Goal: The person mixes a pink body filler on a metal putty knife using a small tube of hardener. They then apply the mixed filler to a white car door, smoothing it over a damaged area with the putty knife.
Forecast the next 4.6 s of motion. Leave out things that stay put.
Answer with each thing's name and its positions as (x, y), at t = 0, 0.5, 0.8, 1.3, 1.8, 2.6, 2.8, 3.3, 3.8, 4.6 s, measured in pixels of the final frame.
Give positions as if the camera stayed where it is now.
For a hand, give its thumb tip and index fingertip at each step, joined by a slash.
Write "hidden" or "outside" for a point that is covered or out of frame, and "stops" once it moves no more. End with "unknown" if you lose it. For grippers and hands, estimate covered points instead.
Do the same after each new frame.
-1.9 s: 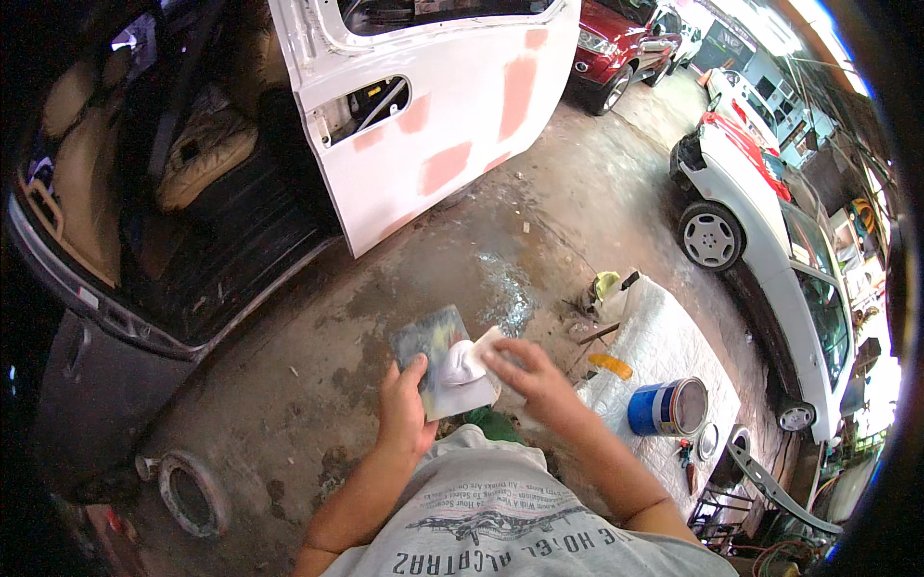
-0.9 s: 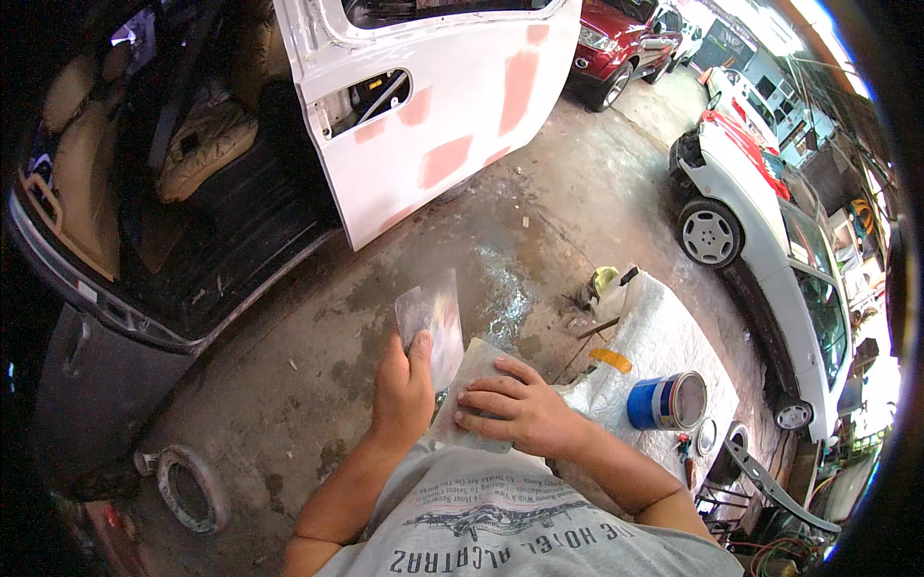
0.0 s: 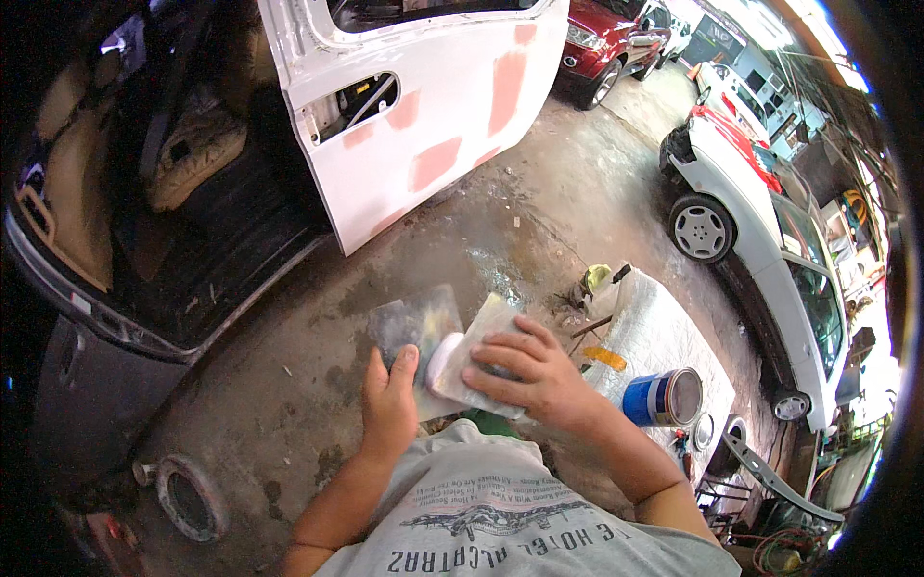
metal putty knife with pink filler: (420, 351) (417, 325) (422, 342) (423, 354) (435, 336) (430, 352) (428, 351) (438, 326) (440, 358) (437, 328)
pale rectangular spreader blade: (484, 356) (466, 393) (478, 383) (514, 332) (477, 382) (496, 366) (498, 354) (481, 391) (493, 340) (479, 363)
left hand: (405, 346)/(411, 336) (407, 332)/(405, 321) (403, 336)/(406, 321) (405, 347)/(412, 332) (424, 342)/(424, 334) (412, 352)/(414, 337) (413, 347)/(415, 331) (430, 339)/(429, 326) (413, 348)/(418, 333) (428, 344)/(432, 331)
right hand: (513, 389)/(478, 375) (492, 425)/(460, 413) (489, 409)/(462, 381) (521, 374)/(487, 355) (493, 417)/(458, 404) (527, 380)/(494, 364) (520, 389)/(488, 374) (500, 425)/(466, 414) (511, 381)/(487, 353) (496, 401)/(463, 383)

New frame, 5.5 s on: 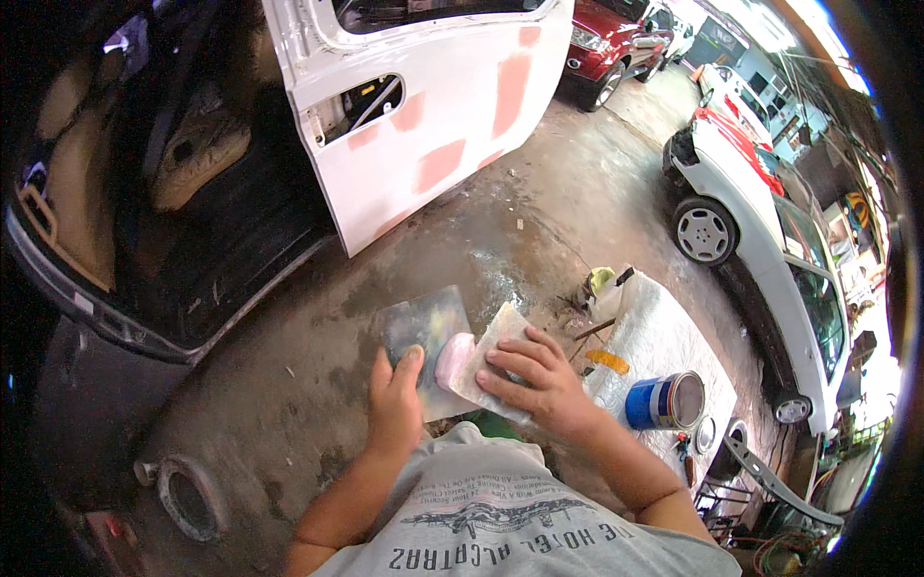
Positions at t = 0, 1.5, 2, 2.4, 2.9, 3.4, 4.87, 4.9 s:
metal putty knife with pink filler: (427, 351) (443, 361) (435, 330) (499, 306) (513, 259) (489, 281) (475, 217) (475, 215)
pale rectangular spreader blade: (498, 364) (514, 371) (542, 358) (575, 335) (551, 312) (546, 244) (523, 253) (530, 251)
left hand: (413, 350)/(417, 334) (420, 355)/(427, 343) (409, 321)/(417, 312) (480, 298)/(481, 286) (493, 248)/(487, 238) (478, 256)/(490, 264) (464, 204)/(467, 203) (463, 201)/(467, 200)
right hand: (518, 388)/(493, 367) (519, 388)/(508, 358) (549, 385)/(549, 337) (561, 360)/(588, 325) (553, 344)/(552, 305) (566, 232)/(557, 233) (519, 285)/(523, 250) (525, 282)/(530, 249)

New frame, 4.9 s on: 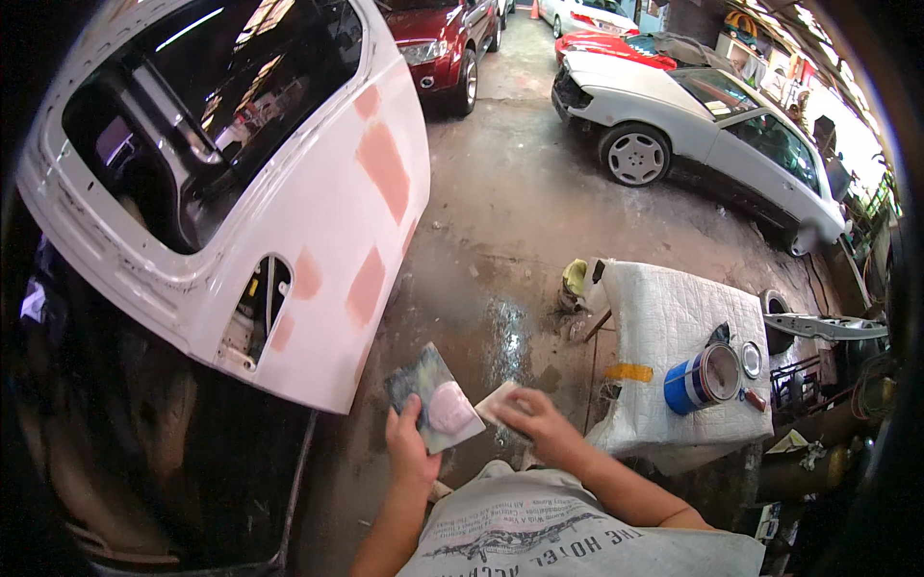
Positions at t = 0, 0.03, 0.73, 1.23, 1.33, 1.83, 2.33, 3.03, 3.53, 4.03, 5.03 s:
metal putty knife with pink filler: (433, 398) (432, 399) (429, 389) (441, 423) (439, 424) (444, 422) (421, 381) (429, 418) (430, 396) (438, 411) (417, 390)
pale rectangular spreader blade: (500, 405) (505, 400) (473, 445) (488, 400) (512, 389) (494, 389) (484, 433) (499, 391) (478, 441) (481, 395) (473, 442)
left hand: (415, 398)/(417, 384) (413, 399)/(415, 384) (422, 394)/(418, 393) (420, 420)/(426, 409) (416, 422)/(419, 409) (432, 415)/(433, 401) (407, 400)/(402, 384) (410, 419)/(411, 403) (422, 408)/(420, 400) (416, 409)/(420, 393) (403, 400)/(401, 389)
right hand: (513, 436)/(498, 408) (517, 431)/(504, 401) (503, 465)/(471, 462) (514, 432)/(485, 415) (522, 417)/(493, 399) (511, 422)/(483, 415) (504, 460)/(476, 454) (515, 430)/(480, 422) (495, 470)/(465, 468) (507, 428)/(477, 414) (499, 467)/(467, 461)

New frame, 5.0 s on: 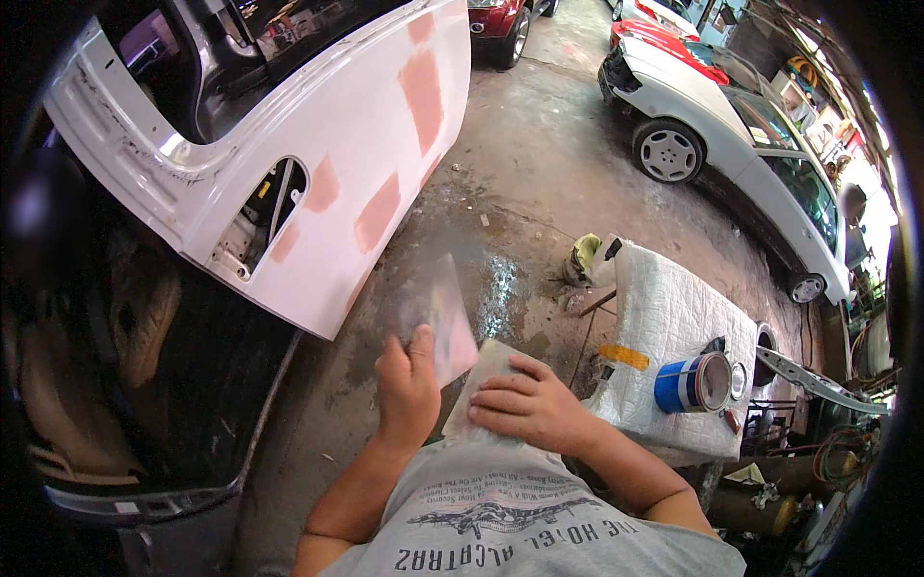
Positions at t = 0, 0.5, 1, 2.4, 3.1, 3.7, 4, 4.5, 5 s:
metal putty knife with pink filler: (439, 323) (454, 364) (453, 365) (445, 352) (446, 326) (451, 354) (469, 360) (439, 326) (440, 348)
pale rectangular spreader blade: (487, 392) (538, 329) (529, 345) (531, 341) (503, 395) (535, 335) (518, 341) (507, 395) (515, 356)
left hand: (423, 332)/(419, 319) (431, 354)/(436, 337) (443, 355)/(448, 339) (435, 347)/(437, 329) (429, 326)/(432, 311) (428, 348)/(431, 331) (459, 354)/(462, 339) (425, 331)/(426, 316) (424, 349)/(423, 328)
right hand: (508, 423)/(477, 412) (542, 361)/(517, 338) (541, 383)/(513, 371) (540, 377)/(507, 363) (513, 425)/(488, 414) (537, 380)/(506, 365) (535, 379)/(506, 364) (511, 428)/(491, 400) (537, 383)/(507, 373)

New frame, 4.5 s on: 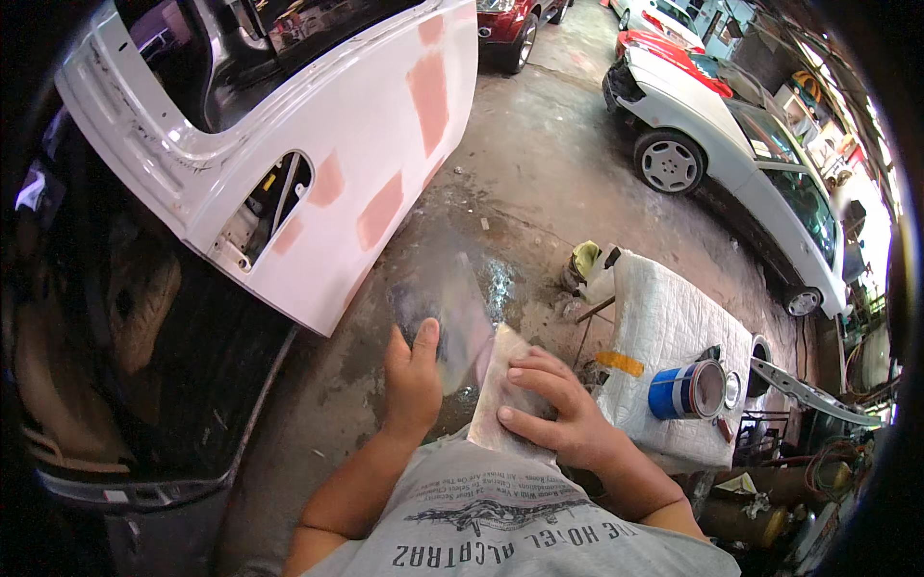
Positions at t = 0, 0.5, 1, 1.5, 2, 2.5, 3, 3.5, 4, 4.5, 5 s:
metal putty knife with pink filler: (445, 320) (444, 343) (459, 322) (447, 331) (448, 350) (458, 325) (454, 342) (447, 346) (452, 320) (413, 346) (354, 313)
pale rectangular spreader blade: (510, 391) (518, 354) (497, 356) (501, 388) (544, 339) (495, 374) (504, 378) (534, 339) (491, 383) (460, 384) (463, 362)
left hand: (430, 324)/(432, 310) (428, 343)/(428, 323) (454, 338)/(453, 320) (435, 332)/(437, 312) (431, 344)/(434, 327) (448, 337)/(447, 329) (437, 339)/(442, 323) (430, 340)/(434, 324) (440, 335)/(436, 326) (401, 342)/(409, 330) (323, 300)/(338, 289)
right hand: (511, 424)/(494, 395) (538, 382)/(509, 370) (517, 393)/(490, 378) (510, 422)/(488, 405) (545, 379)/(518, 363) (509, 409)/(483, 396) (514, 404)/(494, 382) (545, 380)/(517, 366) (502, 419)/(475, 408) (460, 422)/(436, 397) (466, 393)/(454, 354)

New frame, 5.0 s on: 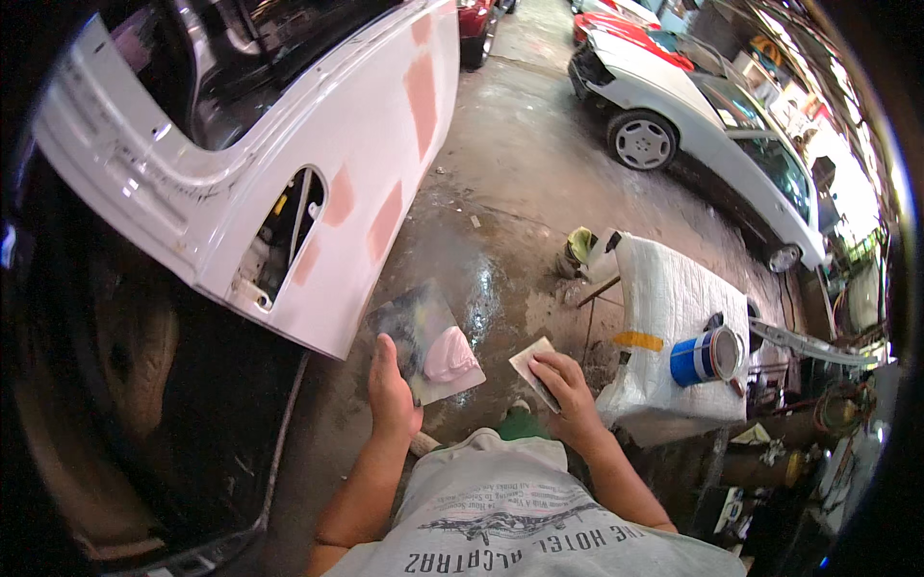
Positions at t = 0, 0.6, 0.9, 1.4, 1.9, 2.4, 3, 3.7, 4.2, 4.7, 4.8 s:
metal putty knife with pink filler: (426, 343) (468, 185) (514, 147) (508, 129) (482, 65) (429, 60) (418, 42) stops
pale rectangular spreader blade: (539, 371) (560, 210) (578, 192) (609, 159) (563, 82) (491, 32) (438, 18) stops
left hand: (394, 336)/(397, 319) (464, 185)/(438, 168) (505, 144)/(478, 137) (500, 117)/(485, 116) (475, 59)/(467, 60) (423, 50)/(406, 60) (413, 31)/(393, 45) stops
right hand: (542, 399)/(533, 365) (572, 247)/(547, 222) (592, 219)/(571, 200) (626, 159)/(605, 154) (602, 81)/(563, 73) (505, 36)/(487, 32) (449, 30)/(434, 19) stops

